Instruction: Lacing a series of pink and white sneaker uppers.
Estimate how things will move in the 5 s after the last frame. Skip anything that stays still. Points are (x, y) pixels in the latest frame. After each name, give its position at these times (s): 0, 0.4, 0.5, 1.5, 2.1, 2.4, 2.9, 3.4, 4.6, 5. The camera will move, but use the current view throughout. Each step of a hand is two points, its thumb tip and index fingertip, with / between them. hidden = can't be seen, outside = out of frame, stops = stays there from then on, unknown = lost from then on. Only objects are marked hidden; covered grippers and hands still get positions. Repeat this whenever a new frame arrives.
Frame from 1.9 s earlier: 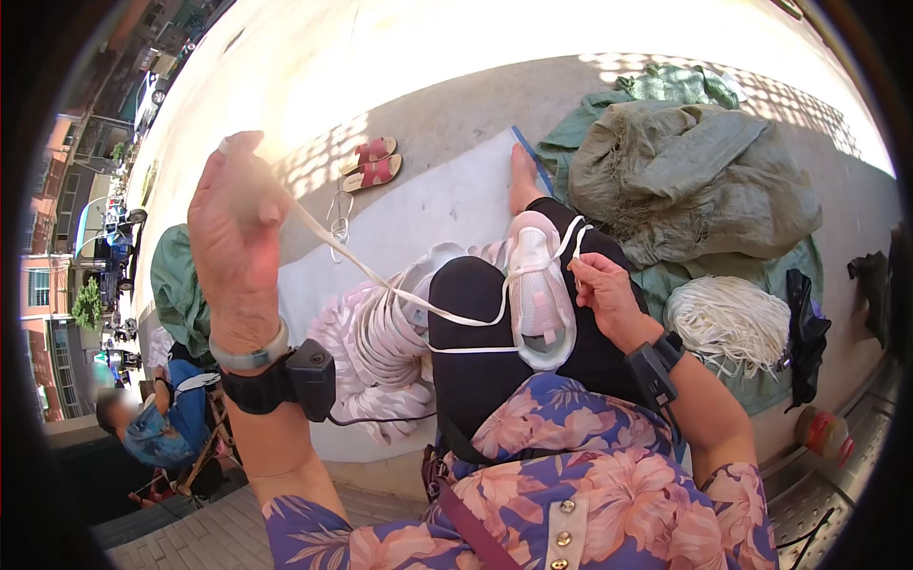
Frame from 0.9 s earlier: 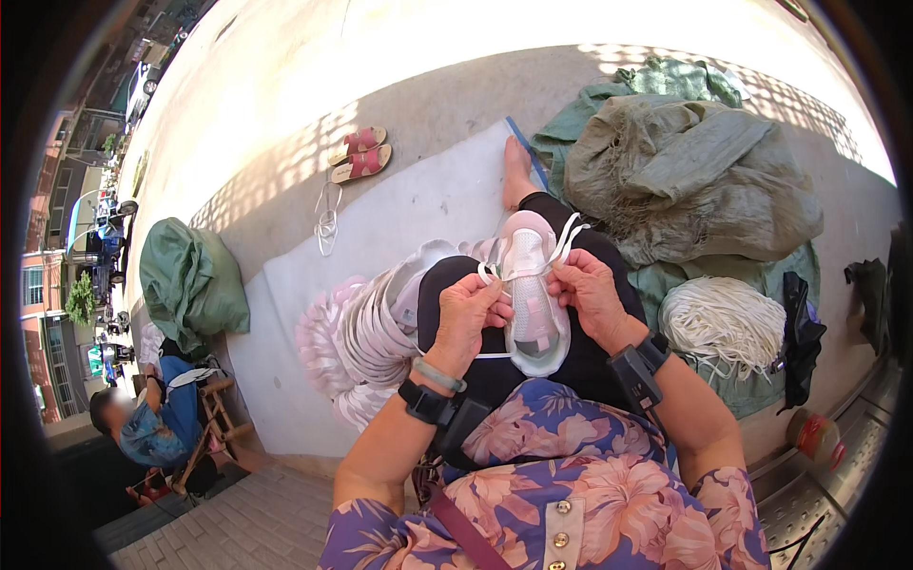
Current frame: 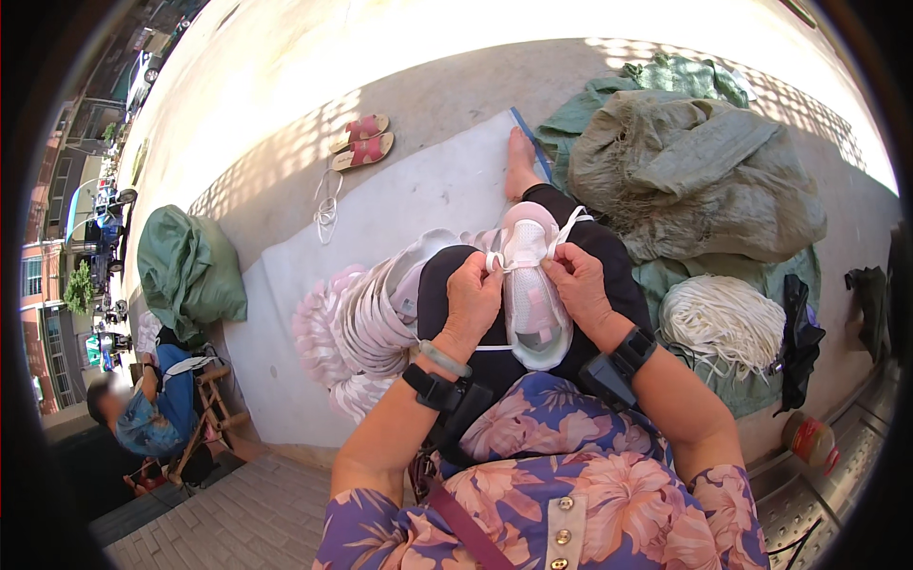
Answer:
white shoelace: (534, 261) (529, 264) (528, 263) (535, 259) (535, 260) (535, 259) (560, 235) (557, 233) (551, 235) (533, 270)
left hand: (499, 265)/(496, 274) (502, 267)/(499, 269) (505, 268)/(499, 269) (511, 261)/(509, 252) (523, 300)/(500, 260) (516, 295)/(496, 269) (513, 292)/(498, 277) (497, 292)/(498, 268) (507, 282)/(510, 271) (502, 286)/(499, 249)
right hand: (543, 264)/(549, 263) (544, 291)/(541, 277) (538, 293)/(528, 281) (544, 278)/(534, 260) (549, 303)/(558, 278) (546, 288)/(554, 272) (527, 282)/(532, 268) (523, 283)/(530, 268) (525, 274)/(528, 274) (586, 335)/(602, 335)

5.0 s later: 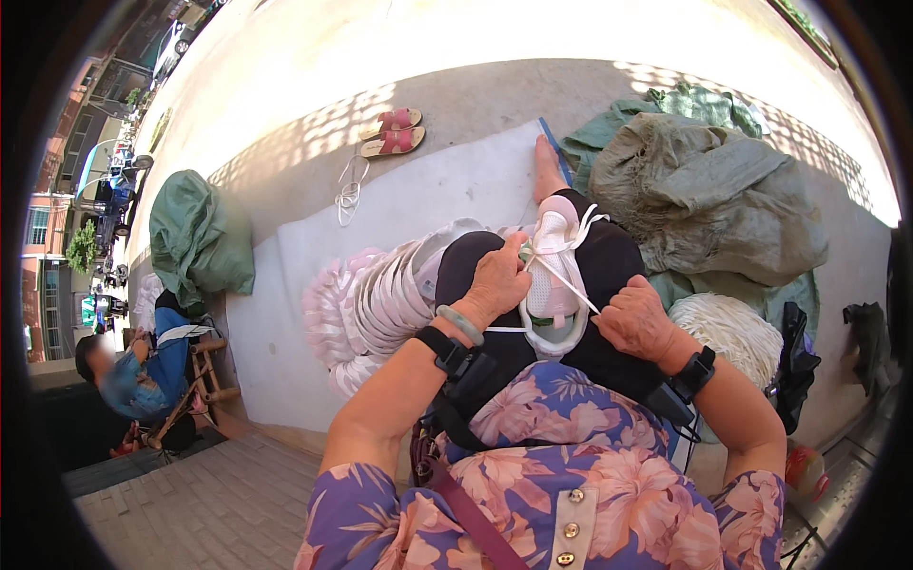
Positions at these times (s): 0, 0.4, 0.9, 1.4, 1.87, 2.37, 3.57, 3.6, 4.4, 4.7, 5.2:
white shoelace: (556, 259) (573, 278) (563, 258) (551, 248) (546, 249) (547, 251) (554, 253) (554, 253) (568, 248) (568, 247) (571, 239)
left hand: (525, 272)/(526, 238) (535, 269)/(533, 240) (530, 250)/(531, 238) (517, 248)/(520, 242) (496, 240)/(499, 234) (495, 245)/(495, 238) (530, 267)/(532, 257) (532, 266)/(533, 256) (554, 262)/(540, 230) (551, 261)/(546, 236) (552, 260)/(550, 256)
right hand: (601, 325)/(617, 327) (705, 388)/(715, 395) (604, 287)/(622, 302) (553, 285)/(572, 236) (556, 287)/(577, 245) (556, 288)/(581, 249) (594, 373)/(597, 367) (595, 375)/(599, 371) (576, 276)/(580, 259) (580, 274)/(575, 258) (576, 272)/(557, 254)

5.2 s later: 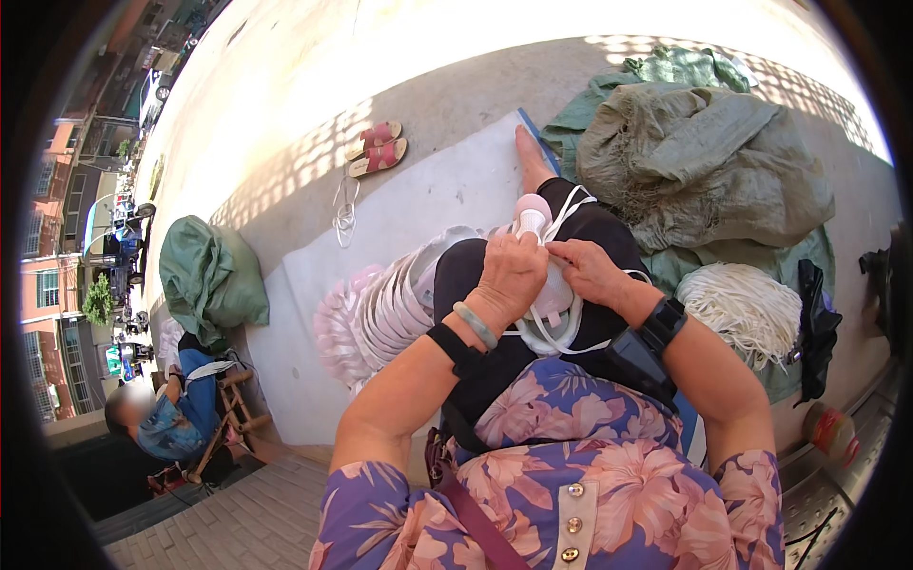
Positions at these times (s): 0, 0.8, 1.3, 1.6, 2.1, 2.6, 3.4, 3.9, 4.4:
white shoelace: (553, 235) (549, 242) (507, 267) (507, 266) (530, 258) (532, 253) (557, 298) (636, 351) (740, 155)
left hand: (536, 261)/(534, 257) (538, 285)/(533, 283) (258, 378)/(273, 396) (266, 303)/(289, 337) (517, 268)/(519, 255) (532, 277)/(524, 239) (525, 239)/(551, 222) (542, 232)/(558, 231) (592, 229)/(613, 233)
right hand: (564, 268)/(543, 252) (558, 267)/(560, 261) (574, 236)/(570, 251) (610, 217)/(598, 227) (553, 261)/(538, 258) (542, 262)/(521, 264) (585, 236)/(564, 238) unknown

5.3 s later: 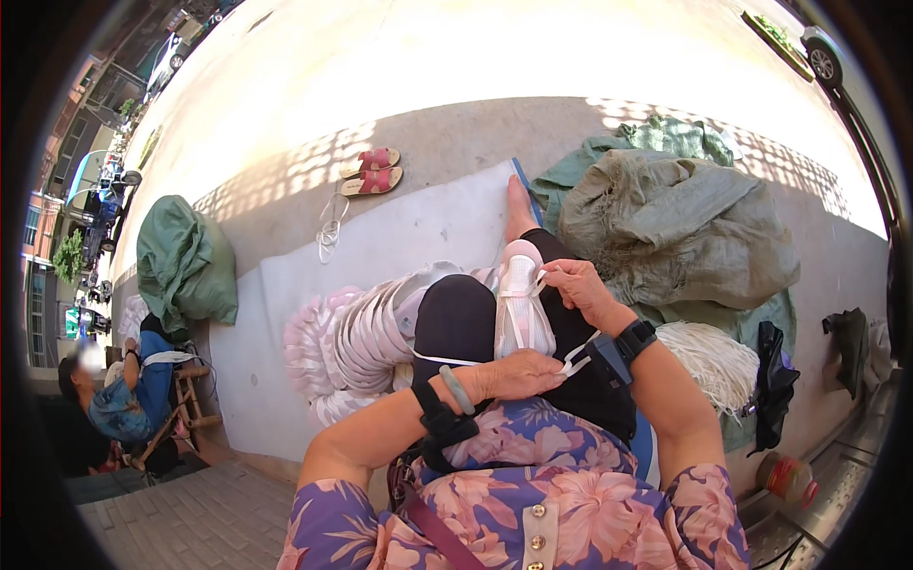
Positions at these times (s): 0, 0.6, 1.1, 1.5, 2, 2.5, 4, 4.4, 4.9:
white shoelace: (534, 311) (534, 303) (564, 277) (515, 328) (516, 315) (514, 325) (542, 340) (544, 355) (537, 353)
left hand: (562, 378)/(547, 385) (566, 376)/(549, 383) (562, 375)/(561, 376) (557, 373)/(550, 379) (574, 367)/(552, 382) (571, 364)/(557, 376) (581, 432)/(568, 425) (578, 440)/(563, 434) (576, 442)/(555, 433)
right hand: (546, 273)/(542, 275) (552, 259)/(555, 272) (515, 301)/(516, 299) (498, 298)/(504, 296) (511, 294)/(511, 288) (496, 292)/(497, 288) (537, 296)/(536, 290) (513, 303)/(513, 300) (492, 295)/(494, 291)

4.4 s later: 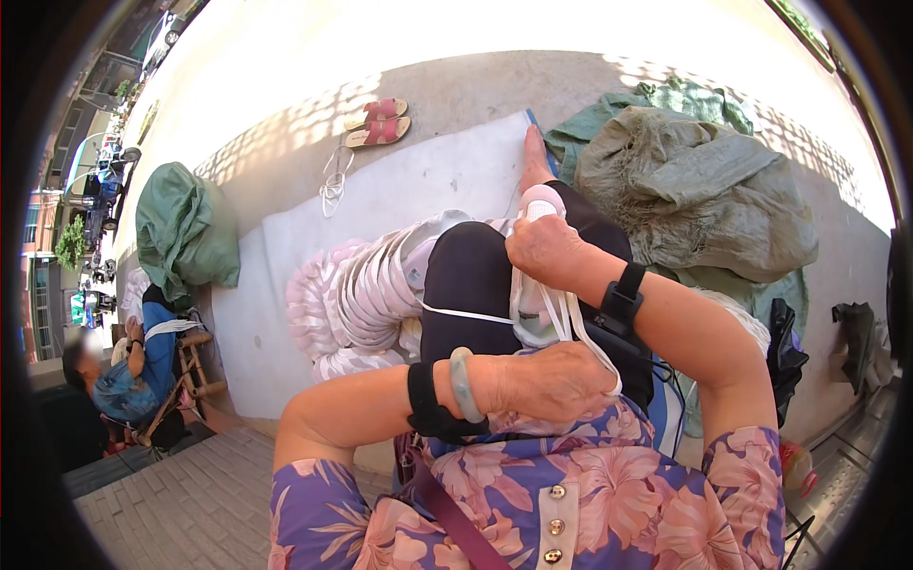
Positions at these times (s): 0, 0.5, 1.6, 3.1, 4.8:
white shoelace: (564, 311) (556, 308) (559, 297) (577, 280) (543, 260)
left hand: (600, 406)/(583, 398) (597, 408)/(575, 397) (625, 423)/(598, 412) (546, 410)/(563, 389) (433, 297)/(428, 299)
right hand: (529, 254)/(528, 251) (506, 245)/(509, 241) (564, 269)/(573, 276) (635, 332)/(633, 328) (680, 279)/(681, 281)

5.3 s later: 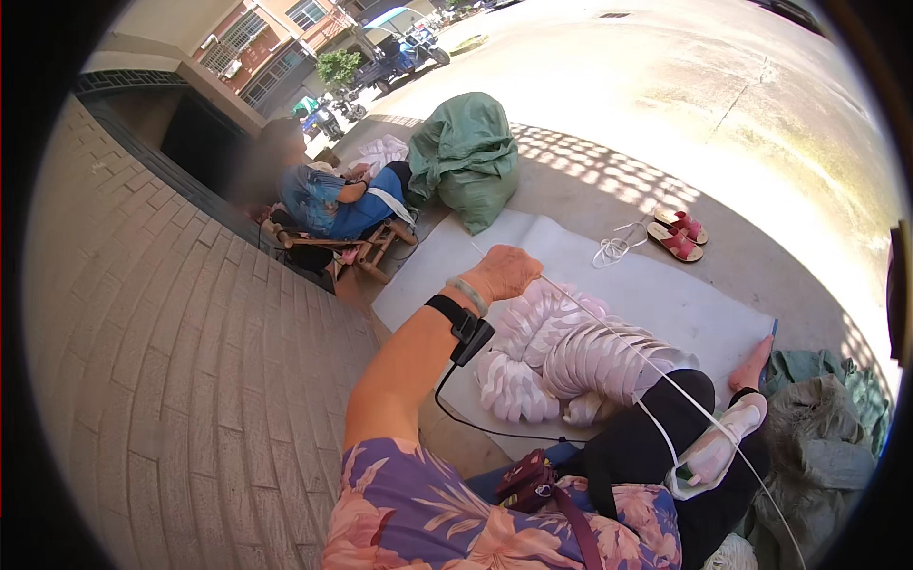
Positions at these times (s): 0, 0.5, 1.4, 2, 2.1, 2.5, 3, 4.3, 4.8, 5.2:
white shoelace: (706, 416) (718, 431) (727, 438) (726, 435) (725, 435) (725, 435) (724, 437) (728, 435) (729, 437) (750, 448)
left hand: (538, 277)/(530, 279) (669, 379)/(663, 387) (711, 406)/(708, 407) (713, 416)/(711, 412) (712, 416)/(710, 415) (709, 421)/(707, 421) (713, 407)/(708, 407) (717, 427)/(716, 407) (703, 442)/(704, 429) (702, 436)/(711, 425)
right hand: (807, 524)/(807, 520) (760, 515)/(755, 516) (740, 451)/(739, 452) (734, 444)/(736, 447) (733, 444)/(736, 446) (733, 449)/(735, 450) (723, 452)/(734, 448) (729, 455)/(736, 448) (731, 456)/(738, 448) (710, 444)/(716, 445)

